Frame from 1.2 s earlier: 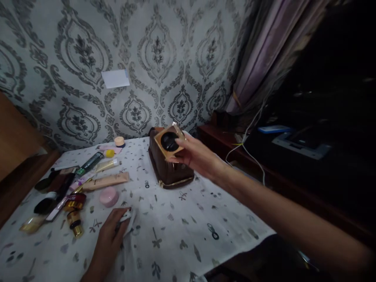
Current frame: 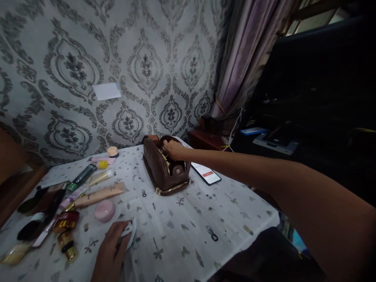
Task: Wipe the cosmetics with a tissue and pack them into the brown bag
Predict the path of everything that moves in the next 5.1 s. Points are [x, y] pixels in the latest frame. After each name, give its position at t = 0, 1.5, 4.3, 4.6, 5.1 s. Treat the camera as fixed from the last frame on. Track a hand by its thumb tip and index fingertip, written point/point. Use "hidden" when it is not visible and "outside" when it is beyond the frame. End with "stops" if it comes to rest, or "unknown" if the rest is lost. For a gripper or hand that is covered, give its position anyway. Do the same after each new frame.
right hand: [170, 152]/[167, 146] [174, 158]/[168, 154] [165, 167]/[158, 162] [167, 166]/[161, 162] [173, 153]/[172, 154]

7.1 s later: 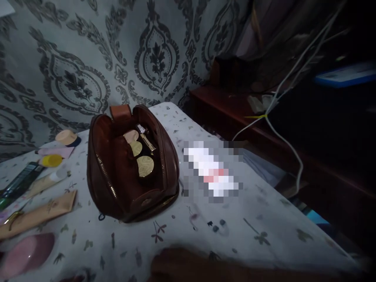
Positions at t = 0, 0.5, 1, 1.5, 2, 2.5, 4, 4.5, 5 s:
beige foundation bottle with black cap: outside outside outside outside outside outside hidden hidden [90, 229]

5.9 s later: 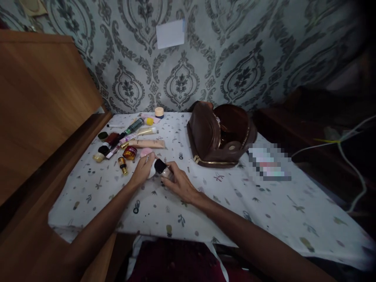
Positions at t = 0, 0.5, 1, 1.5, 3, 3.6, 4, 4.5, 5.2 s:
beige foundation bottle with black cap: [164, 170] [167, 177] [169, 174] [168, 173] [166, 179] [167, 182] [166, 183] [164, 179] [165, 178]
left hand: [155, 153]/[157, 162] [156, 157]/[159, 166] [160, 160]/[161, 164] [152, 154]/[152, 162] [156, 157]/[159, 164] [160, 162]/[158, 171] [161, 162]/[160, 169] [153, 155]/[156, 163] [154, 154]/[157, 166]
right hand: [163, 178]/[162, 167] [161, 173]/[160, 177] [166, 166]/[162, 177] [166, 166]/[163, 175] [160, 174]/[162, 175] [159, 176]/[161, 177] [159, 176]/[162, 178] [159, 180]/[160, 177] [160, 180]/[160, 172]

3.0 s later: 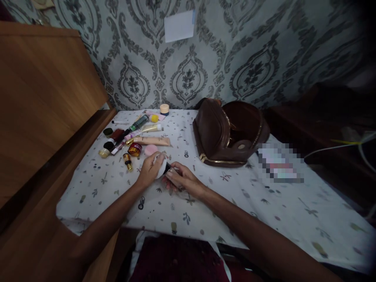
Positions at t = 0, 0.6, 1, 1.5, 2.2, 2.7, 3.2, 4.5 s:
white tissue: [161, 168] [162, 169] [163, 168] [157, 166] [158, 166] [163, 169] [173, 175] [183, 169]
beige foundation bottle with black cap: [173, 176] [173, 180] [173, 181] [170, 176] [171, 176] [170, 170] [177, 166] [183, 160]
left hand: [162, 154]/[165, 161] [166, 160]/[164, 168] [167, 160]/[165, 166] [159, 152]/[162, 160] [160, 151]/[163, 163] [163, 157]/[172, 158] [177, 173]/[174, 166] [185, 167]/[182, 164]
right hand: [166, 172]/[168, 172] [165, 174]/[167, 175] [165, 174]/[167, 175] [165, 178]/[166, 174] [166, 178]/[166, 169] [168, 175]/[168, 164] [174, 164]/[176, 164] [184, 152]/[180, 153]

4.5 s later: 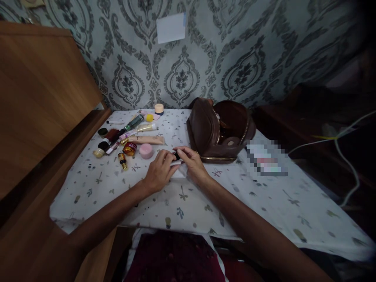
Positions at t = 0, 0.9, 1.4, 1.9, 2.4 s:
white tissue: [176, 165] [159, 183] [177, 167] [162, 184] [158, 159]
beige foundation bottle with black cap: [176, 157] [172, 166] [176, 158] [169, 164] [169, 168]
left hand: [177, 164]/[175, 161] [147, 181]/[153, 179] [164, 165]/[170, 166] [153, 186]/[158, 185] [155, 161]/[156, 159]
right hand: [176, 150]/[173, 150] [169, 160]/[168, 148] [179, 150]/[169, 149] [170, 160]/[172, 152] [169, 163]/[165, 152]

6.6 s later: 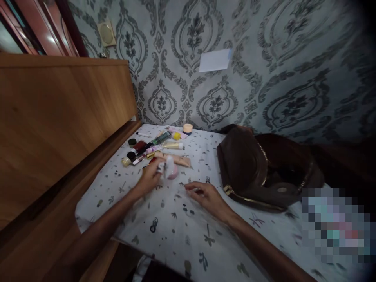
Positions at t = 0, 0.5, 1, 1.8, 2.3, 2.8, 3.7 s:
white tissue: [167, 166] [137, 146] [149, 155] [185, 181] [183, 178] [177, 192] [180, 192]
dark red bottle with white cap: [140, 146] hidden hidden [178, 193] [180, 192] [186, 187] [187, 193]
left hand: [161, 169]/[166, 163] [138, 152]/[134, 150] unknown
right hand: [188, 190]/[184, 189] [178, 194]/[175, 194] [179, 195]/[175, 195] [177, 203]/[178, 196] [178, 201]/[179, 191] [182, 198]/[183, 188] [194, 192]/[190, 185]

